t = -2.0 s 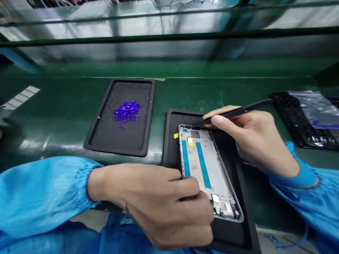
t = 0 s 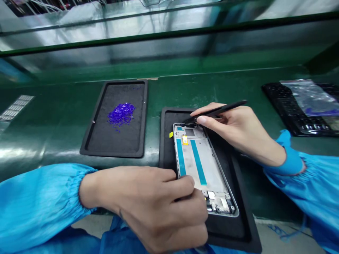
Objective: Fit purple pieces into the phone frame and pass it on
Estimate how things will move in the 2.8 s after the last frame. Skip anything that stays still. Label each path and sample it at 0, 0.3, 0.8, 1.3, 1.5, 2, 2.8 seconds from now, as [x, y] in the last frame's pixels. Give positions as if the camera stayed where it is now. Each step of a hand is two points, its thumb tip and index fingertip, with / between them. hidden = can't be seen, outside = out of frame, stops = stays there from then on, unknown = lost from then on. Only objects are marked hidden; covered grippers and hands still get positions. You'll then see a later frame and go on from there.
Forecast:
black tweezers: [215, 112] [214, 113] [215, 114] [224, 103] [226, 100] [241, 87] outside
black foam phone tray: [207, 178] [207, 178] [207, 178] [207, 178] [207, 178] [206, 176] [195, 106]
silver phone frame: [201, 168] [202, 168] [202, 168] [200, 167] [195, 165] [196, 163] [193, 102]
left hand: [193, 229]/[185, 215] [194, 227]/[185, 214] [189, 222]/[180, 212] [184, 219]/[180, 209] [181, 212]/[178, 202] outside/[183, 228] [180, 138]/[176, 134]
right hand: [197, 117]/[191, 118] [197, 117]/[192, 118] [197, 117]/[191, 118] [205, 107]/[199, 109] [208, 102]/[203, 105] [221, 87]/[215, 93] outside/[311, 77]

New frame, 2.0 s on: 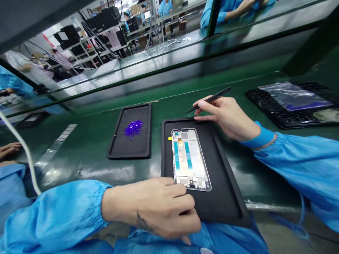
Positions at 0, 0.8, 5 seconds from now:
black tweezers: [208, 100] [278, 79] [195, 140]
black foam phone tray: [201, 169] [189, 118] [154, 87]
silver phone frame: [190, 158] [188, 115] [153, 85]
left hand: [195, 235]/[184, 212] [178, 142]/[175, 140] unknown
right hand: [194, 102]/[195, 106] [250, 80]/[242, 90] [187, 142]/[179, 142]

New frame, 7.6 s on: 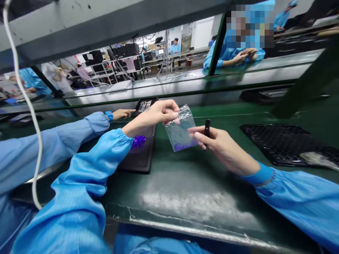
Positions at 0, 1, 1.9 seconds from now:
black tweezers: [207, 131] [205, 142] [205, 139]
clear bag of purple pieces: [181, 129] [177, 135] [152, 115]
left hand: [182, 116]/[177, 114] [175, 123]/[174, 122] [148, 108]/[148, 106]
right hand: [195, 134]/[190, 132] [192, 145]/[189, 151] [193, 141]/[191, 145]

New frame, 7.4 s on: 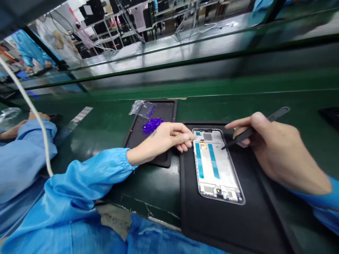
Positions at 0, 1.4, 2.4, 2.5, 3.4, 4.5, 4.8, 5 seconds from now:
black tweezers: [254, 129] [249, 129] [252, 127] [273, 121] [233, 125] [230, 130] [234, 134] [234, 133]
silver phone frame: [216, 165] [216, 165] [216, 165] [216, 165] [226, 181] stops
left hand: [192, 135]/[192, 139] [201, 133]/[206, 132] [205, 136]/[206, 132] [215, 160]/[210, 156] [222, 214]/[214, 211] [223, 220]/[212, 216] [220, 216]/[209, 215] [220, 218]/[210, 216]
right hand: [248, 109]/[230, 126] [230, 129]/[225, 127] [238, 125]/[232, 125] [246, 120]/[242, 121] [214, 128]/[213, 134] [212, 134]/[209, 138] [215, 138]/[208, 135] [214, 136]/[210, 134]

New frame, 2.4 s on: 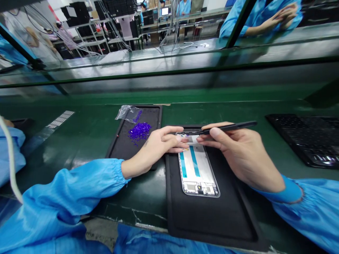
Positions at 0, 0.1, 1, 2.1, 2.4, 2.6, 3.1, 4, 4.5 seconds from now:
black tweezers: [220, 129] [233, 124] [207, 127] [205, 132] [208, 135] [208, 134] [207, 130] [207, 129] [206, 127]
silver phone frame: [197, 164] [197, 164] [203, 177] [203, 179] stops
left hand: [186, 138]/[187, 135] [194, 159]/[190, 156] [201, 206]/[194, 205] [202, 212]/[193, 210] [199, 209]/[190, 209] [199, 210]/[191, 210] [201, 211]/[192, 210] [201, 213]/[192, 210] [201, 216]/[190, 212]
right hand: [210, 128]/[206, 128] [215, 123]/[213, 124] [193, 131]/[192, 136] [191, 136]/[189, 139] [194, 139]/[188, 137] [193, 137]/[190, 136] [193, 134]/[191, 135] stops

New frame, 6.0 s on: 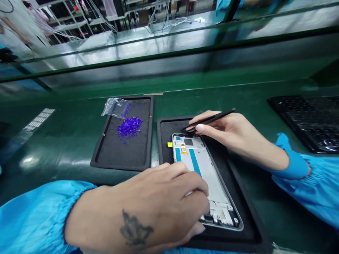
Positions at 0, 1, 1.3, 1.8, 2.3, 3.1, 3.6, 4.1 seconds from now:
black tweezers: [210, 119] [207, 121] [206, 122] [207, 121] [206, 121] [248, 91] hidden hidden
black foam phone tray with tape: [208, 182] [208, 182] [208, 182] [208, 182] [208, 182] [203, 175] [198, 163] [190, 102]
silver phone frame: [204, 179] [204, 179] [203, 179] [203, 180] [203, 179] [198, 173] [197, 164] [190, 98]
left hand: [199, 220]/[192, 214] [198, 223]/[191, 214] [198, 227]/[190, 213] [200, 227]/[191, 215] [202, 222]/[191, 213] [200, 233]/[186, 203] [188, 206]/[181, 199] [178, 126]/[176, 118]
right hand: [192, 126]/[189, 127] [191, 127]/[189, 133] [191, 127]/[189, 132] [192, 126]/[188, 129] [191, 127]/[188, 128] [229, 91]/[222, 96] unknown

